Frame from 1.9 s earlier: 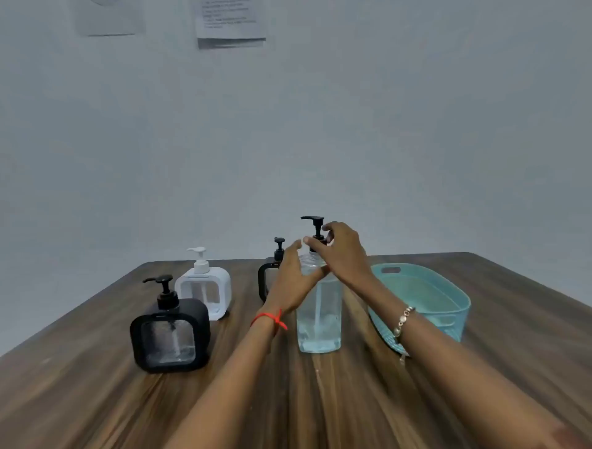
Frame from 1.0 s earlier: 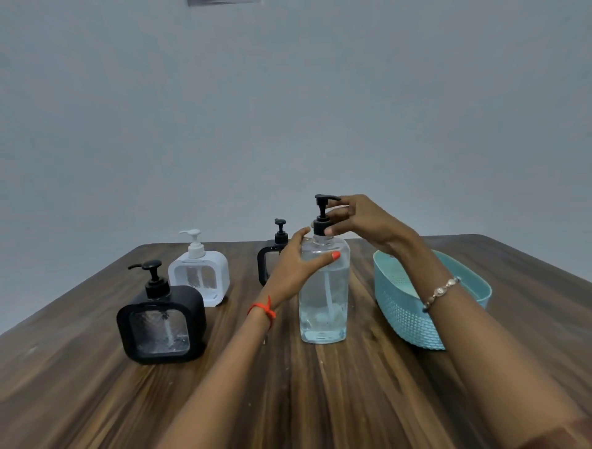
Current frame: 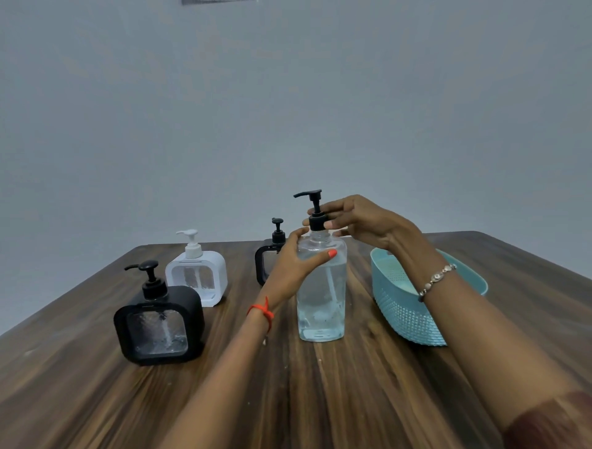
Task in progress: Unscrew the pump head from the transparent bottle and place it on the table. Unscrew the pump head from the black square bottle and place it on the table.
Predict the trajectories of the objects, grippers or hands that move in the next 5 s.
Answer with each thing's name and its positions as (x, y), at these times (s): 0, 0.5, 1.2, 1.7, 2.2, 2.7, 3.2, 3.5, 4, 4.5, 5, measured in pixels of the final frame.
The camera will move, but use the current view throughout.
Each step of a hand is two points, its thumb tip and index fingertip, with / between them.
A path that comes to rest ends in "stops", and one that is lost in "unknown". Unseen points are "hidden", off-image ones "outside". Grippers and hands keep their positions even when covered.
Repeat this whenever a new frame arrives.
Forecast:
black pump head with long tube: (318, 218) (330, 165) (343, 116) (358, 90) (420, 82) (369, 329) (380, 338) (364, 342) stops
black square bottle: (159, 326) (159, 326) (159, 326) (159, 326) (159, 326) (159, 326) (159, 326) (159, 326) (159, 326) (163, 334) (172, 328)
black pump head with short tube: (153, 282) (153, 282) (153, 282) (153, 282) (153, 282) (153, 282) (153, 282) (153, 282) (150, 285) (153, 281) (165, 264)
left hand: (334, 249)/(310, 226) (332, 250)/(304, 227) (332, 251)/(311, 232) (333, 253)/(315, 233) (336, 251)/(315, 235) (335, 252)/(328, 240) (325, 269)/(313, 256) (287, 251)/(264, 228) (149, 279)/(124, 247) (168, 326)/(156, 304) (163, 320)/(175, 295)
right hand: (324, 232)/(309, 219) (316, 173)/(318, 171) (327, 120)/(348, 139) (341, 98)/(357, 106) (393, 106)/(401, 81) (376, 324)/(350, 313) (392, 335)/(358, 313) (313, 296)/(292, 289) (138, 290)/(168, 279) (135, 299)/(154, 301) (150, 286)/(160, 280)

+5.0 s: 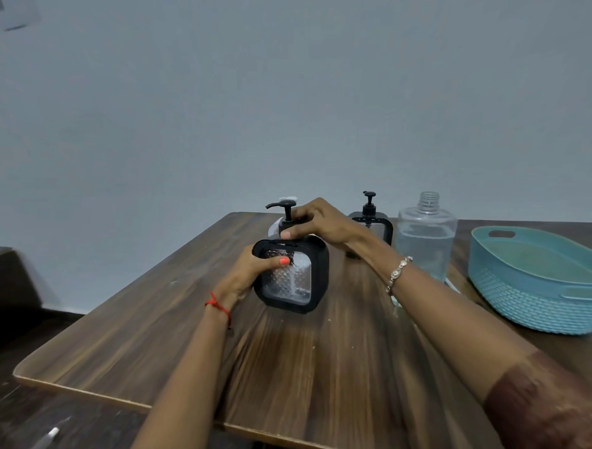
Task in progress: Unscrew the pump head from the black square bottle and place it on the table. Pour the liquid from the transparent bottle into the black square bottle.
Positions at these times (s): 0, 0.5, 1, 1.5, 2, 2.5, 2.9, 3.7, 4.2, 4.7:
tall transparent bottle: (423, 248) (423, 248) (423, 248) (423, 248) (423, 248) (423, 248) (423, 248) (427, 260) (431, 259) (460, 198)
black square bottle: (290, 274) (316, 289) (310, 268) (319, 267) (304, 271) (312, 261) (327, 259) (359, 252) (363, 255) (379, 249)
black pump head with short tube: (288, 220) (306, 224) (313, 220) (321, 217) (371, 170) (362, 314) (371, 318) stops
left hand: (294, 263)/(292, 248) (304, 275)/(320, 265) (316, 258)/(308, 242) (325, 255)/(311, 241) (311, 260)/(299, 249) (319, 248)/(305, 237) (331, 245)/(319, 233) (360, 237)/(347, 229) (367, 245)/(350, 232) (377, 238)/(367, 221)
right hand: (279, 236)/(281, 234) (302, 233)/(274, 230) (315, 223)/(308, 200) (314, 224)/(320, 222) (362, 178)/(366, 164) (365, 313)/(352, 297) (386, 323)/(361, 289) (412, 250)/(424, 222) (406, 241)/(432, 220) (423, 207)/(457, 157)

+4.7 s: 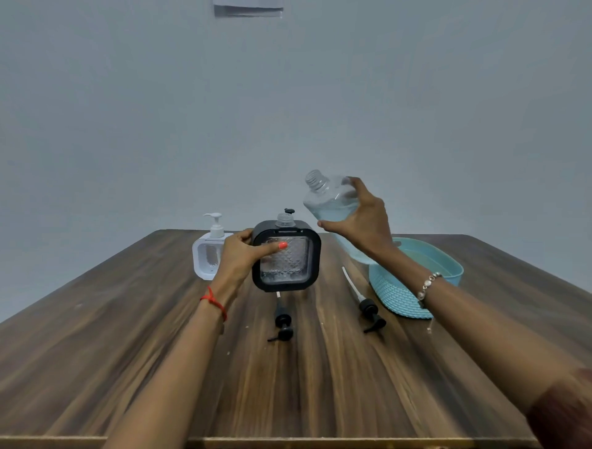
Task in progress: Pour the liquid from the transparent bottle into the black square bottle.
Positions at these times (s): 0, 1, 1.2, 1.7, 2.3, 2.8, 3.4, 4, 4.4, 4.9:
tall transparent bottle: (341, 213) (348, 229) (349, 231) (353, 235) (351, 238) (348, 240) (349, 243) stops
black square bottle: (286, 257) (285, 254) (285, 250) (291, 255) (288, 261) (286, 265) (287, 269) stops
left hand: (283, 248)/(275, 234) (297, 247)/(273, 230) (297, 244)/(270, 227) (306, 250)/(279, 236) (300, 257)/(275, 243) (297, 261)/(272, 247) (299, 264)/(271, 252) stops
right hand: (318, 221)/(342, 181) (332, 245)/(341, 205) (332, 247)/(341, 208) (341, 254)/(343, 213) (341, 257)/(337, 217) (339, 259)/(334, 221) (340, 262)/(335, 224) (344, 261)/(338, 225) stops

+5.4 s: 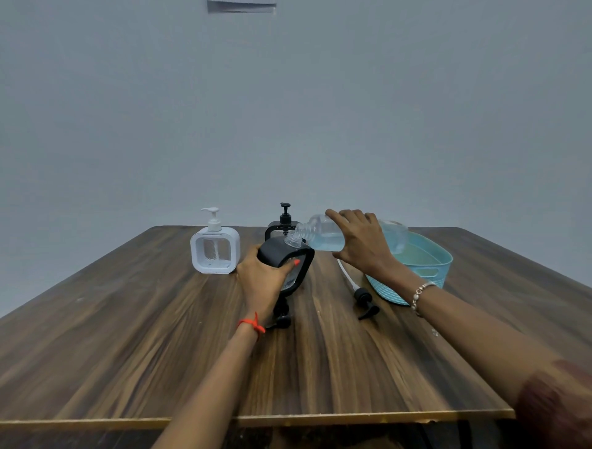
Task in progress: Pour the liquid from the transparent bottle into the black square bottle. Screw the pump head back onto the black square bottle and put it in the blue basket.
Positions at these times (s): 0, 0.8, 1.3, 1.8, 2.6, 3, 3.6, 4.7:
tall transparent bottle: (346, 235) (344, 234) (344, 234) (342, 233) (330, 224) (319, 245) (318, 255) (338, 267)
black square bottle: (286, 265) (284, 265) (284, 263) (282, 265) (278, 263) (269, 264) (268, 266) (251, 266)
black pump head with short tube: (281, 310) (281, 310) (281, 310) (281, 310) (281, 310) (281, 310) (281, 310) (288, 245)
left hand: (299, 257)/(272, 247) (296, 258)/(270, 248) (296, 257)/(270, 247) (295, 258)/(269, 248) (289, 253)/(264, 243) (278, 252)/(254, 243) (271, 256)/(254, 244) (253, 254)/(238, 241)
right hand: (340, 254)/(332, 217) (337, 255)/(329, 217) (338, 253)/(329, 215) (339, 256)/(329, 218) (309, 240)/(319, 199) (309, 241)/(320, 216) (316, 250)/(318, 225) (287, 262)/(281, 248)

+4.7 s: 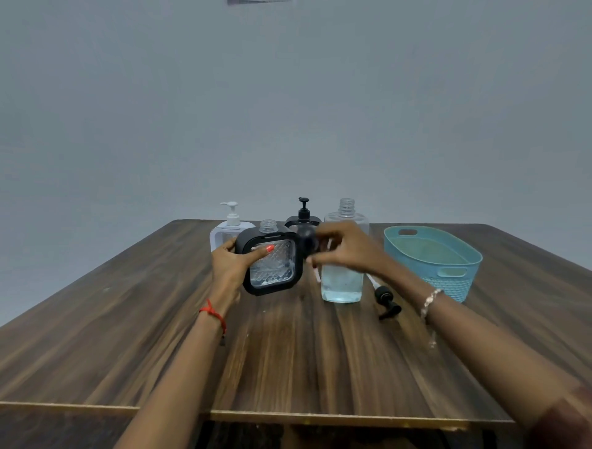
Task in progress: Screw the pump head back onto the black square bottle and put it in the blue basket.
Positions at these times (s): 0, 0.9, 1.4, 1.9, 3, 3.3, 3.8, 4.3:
black square bottle: (270, 262) (318, 258) (318, 258) (316, 257) (320, 265) (314, 266) (320, 270) (337, 269)
black pump head with short tube: (308, 242) (320, 203) (320, 210) (315, 209) (318, 212) (315, 214) (326, 214) (341, 217)
left hand: (272, 250)/(257, 236) (319, 246)/(306, 231) (319, 245)/(306, 231) (317, 245)/(304, 230) (319, 250)/(310, 237) (313, 253)/(305, 239) (326, 251)/(311, 243) (344, 254)/(327, 239)
right hand: (307, 259)/(300, 245) (311, 214)/(317, 211) (316, 208)/(331, 220) (314, 216)/(318, 210) (295, 222)/(322, 227) (312, 226)/(304, 213) (312, 223)/(320, 230) (340, 236)/(339, 216)

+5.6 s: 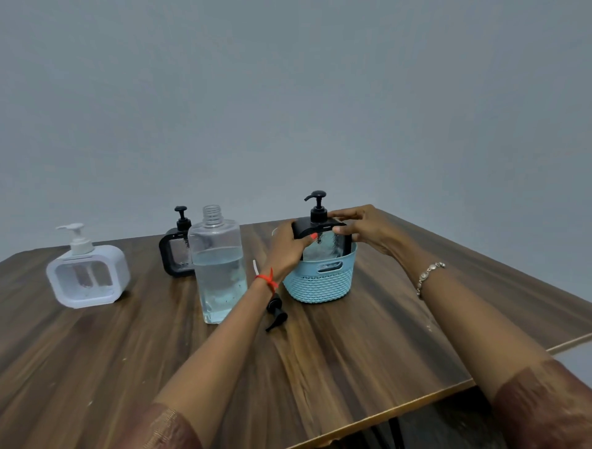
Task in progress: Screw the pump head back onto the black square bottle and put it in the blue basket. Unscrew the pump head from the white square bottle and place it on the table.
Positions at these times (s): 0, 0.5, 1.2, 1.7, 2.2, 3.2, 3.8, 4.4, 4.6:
black pump head with short tube: (318, 209) (318, 230) stops
white square bottle: (89, 277) (89, 277) (89, 277) (89, 277) (83, 276) (130, 289) (143, 305) (149, 292) (149, 291)
white pump head: (79, 240) (79, 240) (79, 240) (79, 240) (77, 239) (113, 232) (144, 243) (142, 236) (140, 234)
left hand: (317, 232)/(318, 227) (314, 248)/(306, 256) (254, 204)/(259, 203) (89, 246)/(70, 236) (80, 272)/(72, 266) (126, 274)/(113, 258) (135, 288)/(143, 265) (145, 279)/(137, 259) (143, 277)/(135, 259)
right hand: (335, 232)/(326, 215) (336, 247)/(325, 234) (282, 185)/(269, 163) (115, 241)/(119, 222) (85, 269)/(97, 257) (91, 251)/(116, 253) (145, 260)/(133, 249) (140, 251)/(143, 232) (117, 255)/(142, 242)

